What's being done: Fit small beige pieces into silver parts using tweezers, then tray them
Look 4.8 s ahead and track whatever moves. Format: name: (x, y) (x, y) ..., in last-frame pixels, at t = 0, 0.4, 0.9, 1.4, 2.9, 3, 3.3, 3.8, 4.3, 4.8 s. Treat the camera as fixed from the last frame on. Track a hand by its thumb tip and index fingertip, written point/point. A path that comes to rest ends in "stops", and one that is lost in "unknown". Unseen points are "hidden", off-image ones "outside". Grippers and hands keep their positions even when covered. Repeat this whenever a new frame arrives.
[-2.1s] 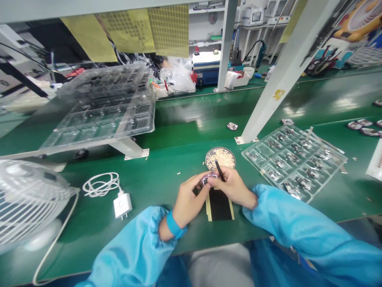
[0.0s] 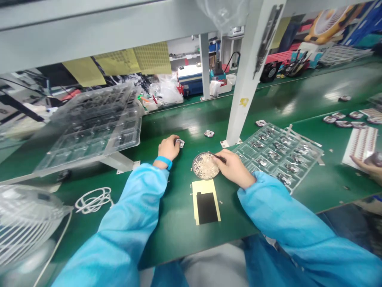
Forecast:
black tweezers: (220, 158) (227, 153) (209, 179) (210, 179) (210, 180) (211, 181) (223, 185) (264, 143) (230, 156) (203, 178)
silver square housing: (180, 143) (147, 148) stops
silver square housing: (209, 133) (209, 134) (187, 191) (187, 196) (184, 193) (186, 194) (187, 193) (187, 195) (184, 194) (184, 183)
small circuit board: hidden hidden hidden hidden hidden hidden hidden hidden (221, 163) (192, 181)
left hand: (180, 142)/(180, 138) (215, 137)/(207, 132) (196, 200)/(195, 185) (192, 193)/(195, 189) (192, 188)/(195, 184) (193, 189)/(197, 185) (192, 187)/(194, 184) (194, 193)/(193, 182) (190, 185)/(194, 183) (192, 192)/(189, 175)
right hand: (215, 157)/(213, 159) (221, 152)/(220, 158) (204, 185)/(205, 182) (206, 183)/(207, 180) (205, 186)/(207, 183) (206, 184)/(210, 182) (221, 183)/(219, 187) (258, 147)/(267, 145) (224, 163)/(223, 163) (194, 187)/(194, 189)

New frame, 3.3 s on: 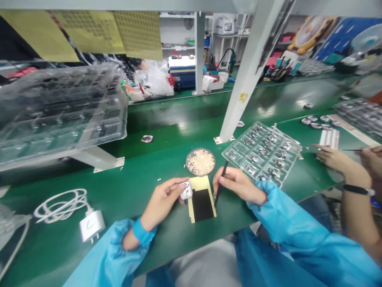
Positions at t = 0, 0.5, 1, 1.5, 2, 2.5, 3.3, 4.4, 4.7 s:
black tweezers: (221, 180) (254, 140) (228, 151) (199, 174) (198, 170) (199, 171) (198, 173) (201, 171) (199, 181)
silver square housing: (186, 191) (185, 191) (187, 189) (186, 181) (187, 180) (188, 179) (190, 181) (190, 185) (188, 186)
small circuit board: hidden hidden (218, 159) (187, 178) (186, 179) (186, 179) (187, 181) hidden hidden
left hand: (187, 184)/(189, 181) (190, 190)/(188, 179) (185, 182)/(189, 180) (188, 189)/(184, 172) (190, 186)/(185, 171) (187, 185)/(185, 172) (189, 188)/(186, 174) (188, 186)/(191, 179) (187, 187)/(191, 179)
right hand: (220, 178)/(217, 183) (249, 143)/(257, 142) (222, 158)/(220, 158) (190, 184)/(190, 186) (190, 177)/(192, 187) (190, 177)/(193, 187) (189, 184)/(191, 175) (191, 177)/(193, 175) (192, 186)/(190, 184)

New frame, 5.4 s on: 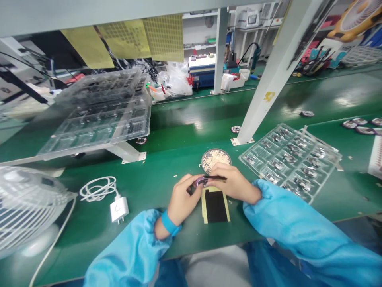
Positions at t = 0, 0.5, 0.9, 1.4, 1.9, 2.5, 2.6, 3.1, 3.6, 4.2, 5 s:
black tweezers: (215, 178) (235, 156) (243, 156) (219, 175) (220, 176) (219, 179) (219, 180) (218, 181) (221, 179) (222, 174) (275, 140)
silver square housing: (200, 183) (174, 142) stops
silver square housing: (236, 129) (236, 129) (234, 129) (198, 187) (199, 192) (200, 190) (200, 189) (200, 189) (199, 189) (202, 188) (207, 188)
left hand: (201, 185)/(205, 176) (208, 134)/(206, 127) (236, 133)/(233, 129) (200, 178)/(204, 178) (202, 188)/(208, 183) (202, 188)/(206, 182) (202, 188)/(206, 182) (201, 188)/(206, 182) (200, 187)/(206, 181) (202, 187)/(206, 180) (210, 189)/(208, 180)
right hand: (209, 181)/(208, 179) (231, 155)/(228, 157) (237, 156)/(239, 160) (215, 180)/(215, 177) (215, 180)/(215, 177) (216, 184)/(214, 181) (216, 185)/(213, 182) (215, 186)/(211, 183) (215, 185)/(213, 182) (218, 178)/(219, 175) (268, 144)/(274, 145)

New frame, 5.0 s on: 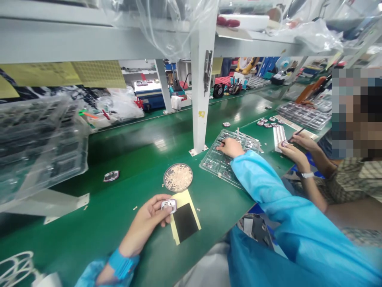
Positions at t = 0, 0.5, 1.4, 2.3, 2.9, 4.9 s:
black tweezers: (221, 144) (192, 164) (179, 186) (181, 185) (180, 186) (175, 183)
silver square housing: (169, 206) (159, 210) (152, 204) (152, 203) (153, 203) (176, 186)
small circuit board: hidden (178, 170) (165, 197) (164, 198) (164, 198) hidden
left hand: (175, 206)/(173, 198) (169, 199)/(170, 203) (171, 205)/(166, 188) (168, 203)/(166, 188) (168, 204)/(167, 189) (168, 199)/(163, 196)
right hand: (218, 149)/(223, 149) (181, 172)/(184, 170) (168, 198)/(171, 199) (167, 198)/(175, 194) (168, 200)/(170, 186) (163, 201)/(172, 198)

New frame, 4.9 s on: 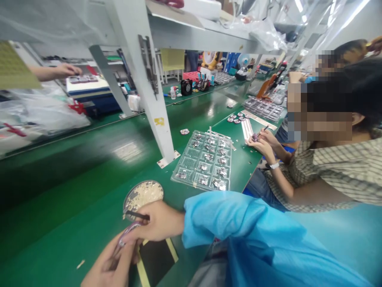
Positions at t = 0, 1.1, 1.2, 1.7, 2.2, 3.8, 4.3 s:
black tweezers: (137, 215) (145, 226) (144, 232) (144, 236) (146, 211) (163, 180) (150, 201)
silver square housing: (127, 235) (143, 239) (144, 237) (143, 235) (132, 235) (76, 197) (76, 197)
silver square housing: (184, 132) (184, 132) (184, 132) (184, 132) (184, 132) (152, 140) (89, 259)
left hand: (132, 238)/(126, 232) (138, 250)/(143, 237) (138, 250)/(143, 235) (138, 248)/(142, 236) (125, 245)/(128, 238) (160, 143)/(154, 139) (108, 225)/(113, 220)
right hand: (117, 252)/(134, 236) (133, 248)/(133, 241) (136, 250)/(134, 241) (137, 246)/(133, 246) (138, 221)/(137, 217) (153, 181)/(157, 188) (141, 212)/(145, 207)

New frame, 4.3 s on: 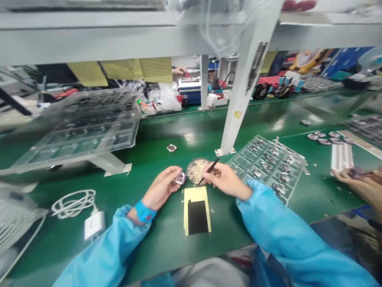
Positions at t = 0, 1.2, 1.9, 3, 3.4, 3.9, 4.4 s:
black tweezers: (209, 171) (195, 192) (198, 192) (199, 192) (200, 189) (197, 188) (262, 144)
silver square housing: (180, 178) (180, 202) (180, 202) (179, 202) (179, 202) (178, 201) (185, 207)
left hand: (182, 170)/(183, 170) (182, 200)/(188, 194) (182, 199)/(188, 194) (183, 196)/(188, 193) (181, 196)/(189, 192) (181, 195)/(188, 189) (187, 200)/(192, 199)
right hand: (203, 174)/(204, 173) (193, 195)/(190, 194) (193, 196)/(189, 195) (193, 197)/(188, 195) (194, 196)/(191, 194) (193, 192)/(196, 192) (254, 146)/(260, 150)

